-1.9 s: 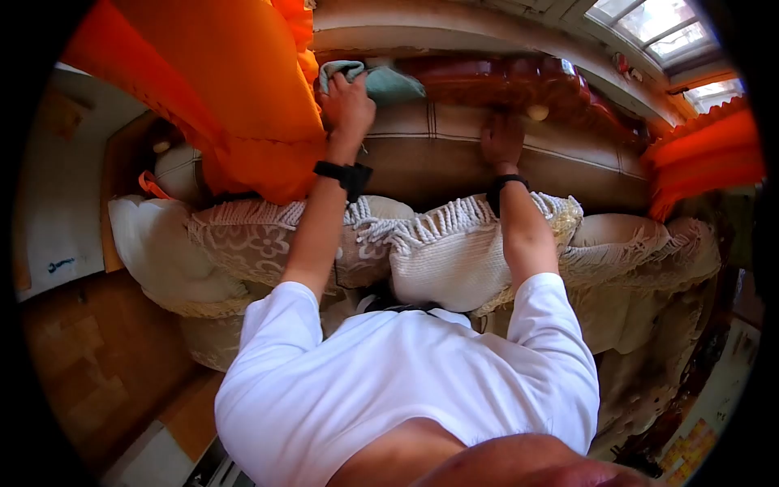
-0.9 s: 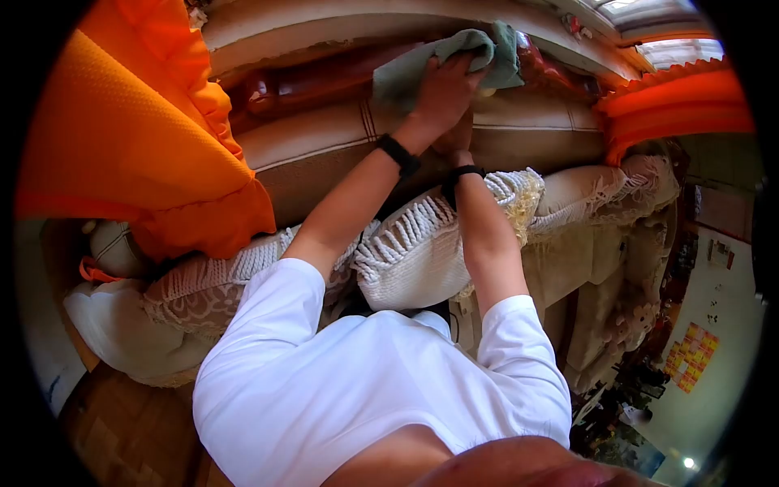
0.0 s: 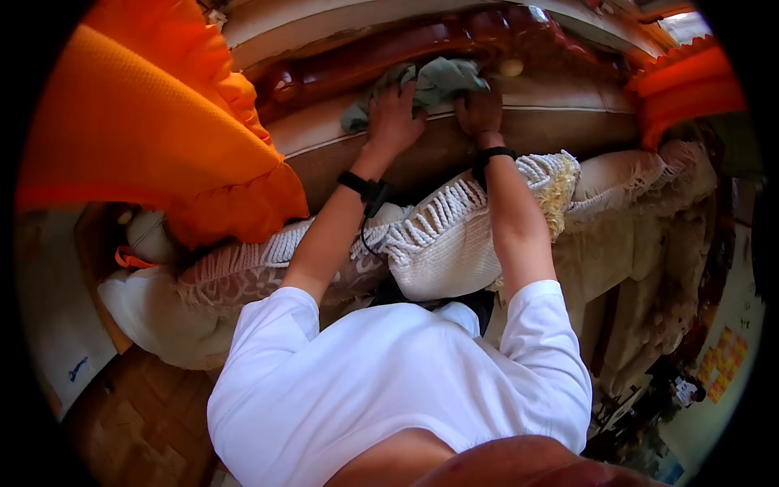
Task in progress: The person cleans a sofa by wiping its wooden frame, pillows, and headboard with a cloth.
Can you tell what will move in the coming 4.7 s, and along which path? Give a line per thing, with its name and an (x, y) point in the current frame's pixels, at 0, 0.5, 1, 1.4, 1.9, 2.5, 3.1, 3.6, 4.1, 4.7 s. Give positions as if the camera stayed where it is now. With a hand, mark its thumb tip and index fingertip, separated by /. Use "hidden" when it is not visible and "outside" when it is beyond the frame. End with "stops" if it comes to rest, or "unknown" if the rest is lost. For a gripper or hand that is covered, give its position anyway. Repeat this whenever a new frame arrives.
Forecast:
green cleaning cloth: (432, 83) (416, 88) (523, 94) (475, 75) (481, 70) (474, 80) (471, 81) (469, 87) (392, 98) (391, 97)
left hand: (425, 114)/(414, 85) (420, 136)/(420, 97) (367, 120)/(360, 108) (363, 119)/(352, 114) stops
right hand: (458, 97)/(465, 81) (423, 120)/(427, 97) (554, 79)/(566, 77) (477, 40)/(491, 42) (500, 49)/(504, 53) (492, 63)/(496, 51) (497, 68)/(498, 57) (488, 64)/(492, 59) (397, 82)/(400, 69) (398, 92)/(405, 69)

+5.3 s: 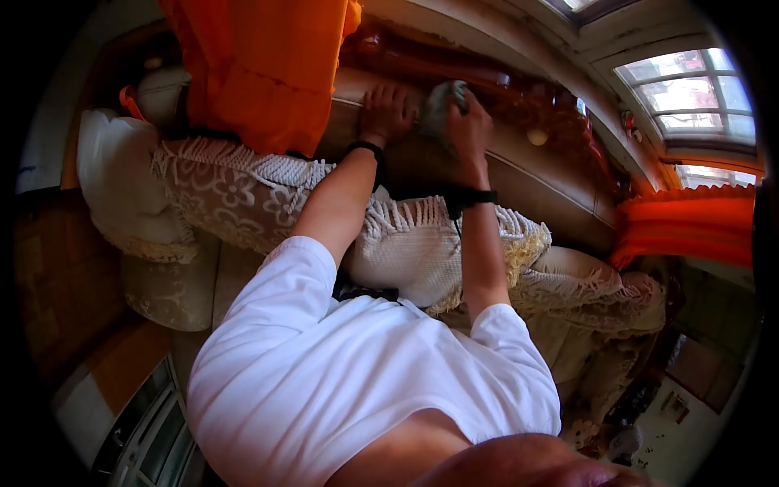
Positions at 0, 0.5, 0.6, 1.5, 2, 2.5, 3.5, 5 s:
green cleaning cloth: (439, 105) (444, 98) (448, 105) (509, 133) (499, 139) (511, 141) (521, 145) (518, 154)
right hand: (452, 98)/(460, 89) (448, 99)/(454, 87) (464, 102)/(470, 91) (535, 116)/(548, 125) (534, 122)/(546, 129) (549, 124)/(564, 133) (558, 131)/(569, 125) (559, 158)/(562, 172)

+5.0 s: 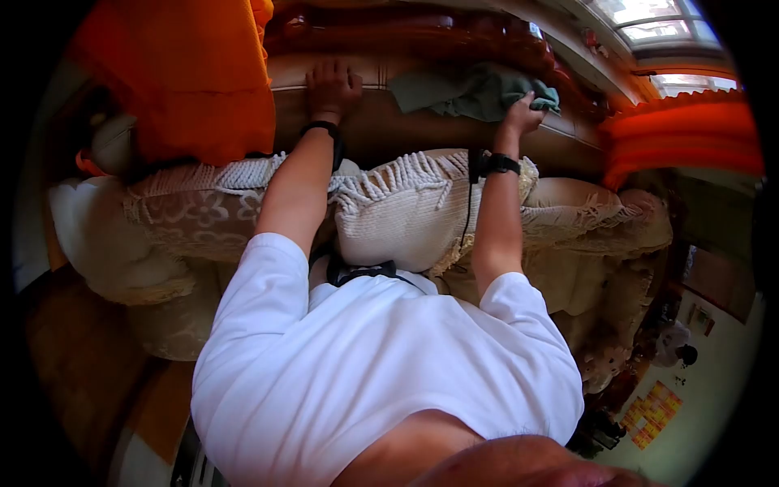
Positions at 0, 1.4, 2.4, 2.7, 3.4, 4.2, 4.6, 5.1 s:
green cleaning cloth: (481, 93) (418, 101) (405, 100) (449, 101) (511, 117) (496, 109) (452, 108) (358, 107)
right hand: (525, 87)/(532, 101) (447, 94)/(460, 93) (424, 77)/(439, 80) (474, 87)/(488, 96) (535, 114)/(544, 115) (520, 102)/(527, 103) (478, 103)/(490, 106) (358, 97)/(362, 78)

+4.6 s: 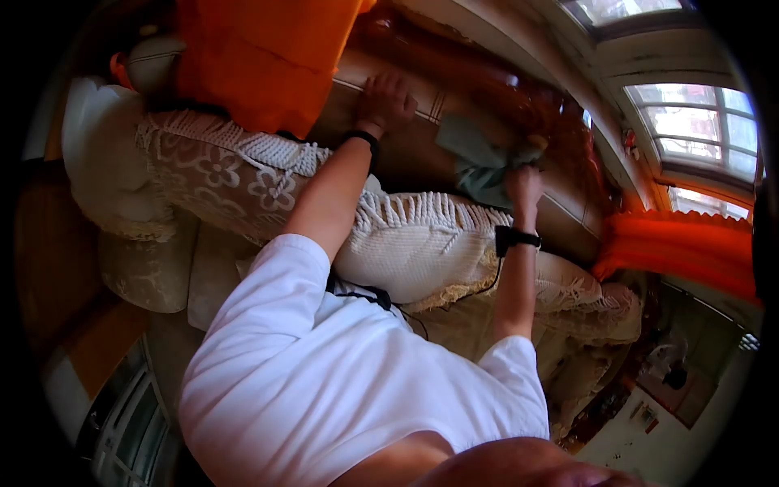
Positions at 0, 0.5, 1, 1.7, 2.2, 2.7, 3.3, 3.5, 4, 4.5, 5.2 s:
green cleaning cloth: (484, 162) (405, 129) (415, 133) (430, 139) (493, 85) (459, 86) (479, 89) (450, 79) (394, 64) (276, 26) outside
left hand: (408, 96)/(404, 87) (413, 102)/(410, 88) (403, 91)/(404, 86) (418, 128)/(439, 102) (486, 77)/(512, 64) (439, 67)/(463, 61) (456, 71)/(483, 61) (422, 63)/(451, 52) (382, 39)/(403, 17) outside outside
right hand: (510, 166)/(519, 172) (408, 121)/(418, 104) (450, 121)/(465, 106) (461, 124)/(472, 115) (461, 125)/(474, 118) (460, 125)/(475, 116) (459, 126)/(472, 118) (461, 123)/(476, 115) (463, 125)/(471, 120) (462, 125)/(472, 117) (464, 123)/(473, 112)

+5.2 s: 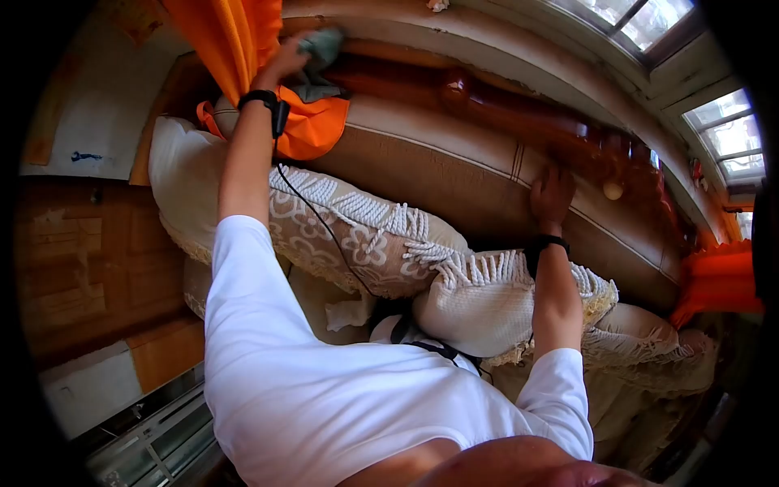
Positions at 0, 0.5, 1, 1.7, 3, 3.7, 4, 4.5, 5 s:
green cleaning cloth: (316, 58) (339, 63) (408, 77) (411, 73) (441, 77) (477, 79) (476, 95) (481, 102) (425, 152)
left hand: (311, 52)/(313, 32) (342, 68)/(325, 51) (411, 91)/(394, 69) (419, 80)/(397, 69) (449, 75)/(431, 70) (473, 84)/(474, 63) (462, 103)/(472, 83) (474, 107)/(473, 91) (459, 183)/(462, 151)

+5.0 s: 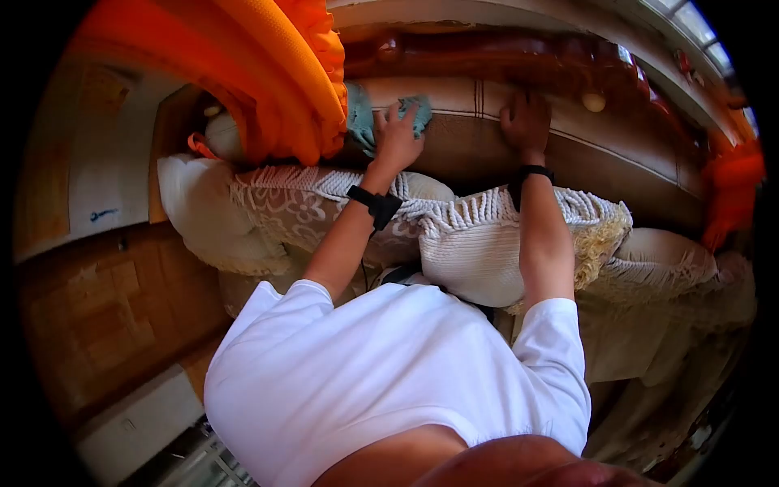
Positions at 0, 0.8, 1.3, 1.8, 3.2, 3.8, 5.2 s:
green cleaning cloth: (380, 117) (394, 136) (392, 390) (326, 457) (361, 486) (278, 456) (218, 419)
left hand: (421, 136)/(415, 105) (454, 146)/(450, 117) (400, 389)/(381, 392) (330, 463)/(321, 450) (353, 474)/(350, 470) (300, 449)/(295, 437) (210, 417)/(202, 413)
right hand: (509, 107)/(517, 98) (500, 102)/(509, 94) (472, 167)/(469, 144) (367, 453)/(354, 438) outside (271, 480)/(262, 475) outside

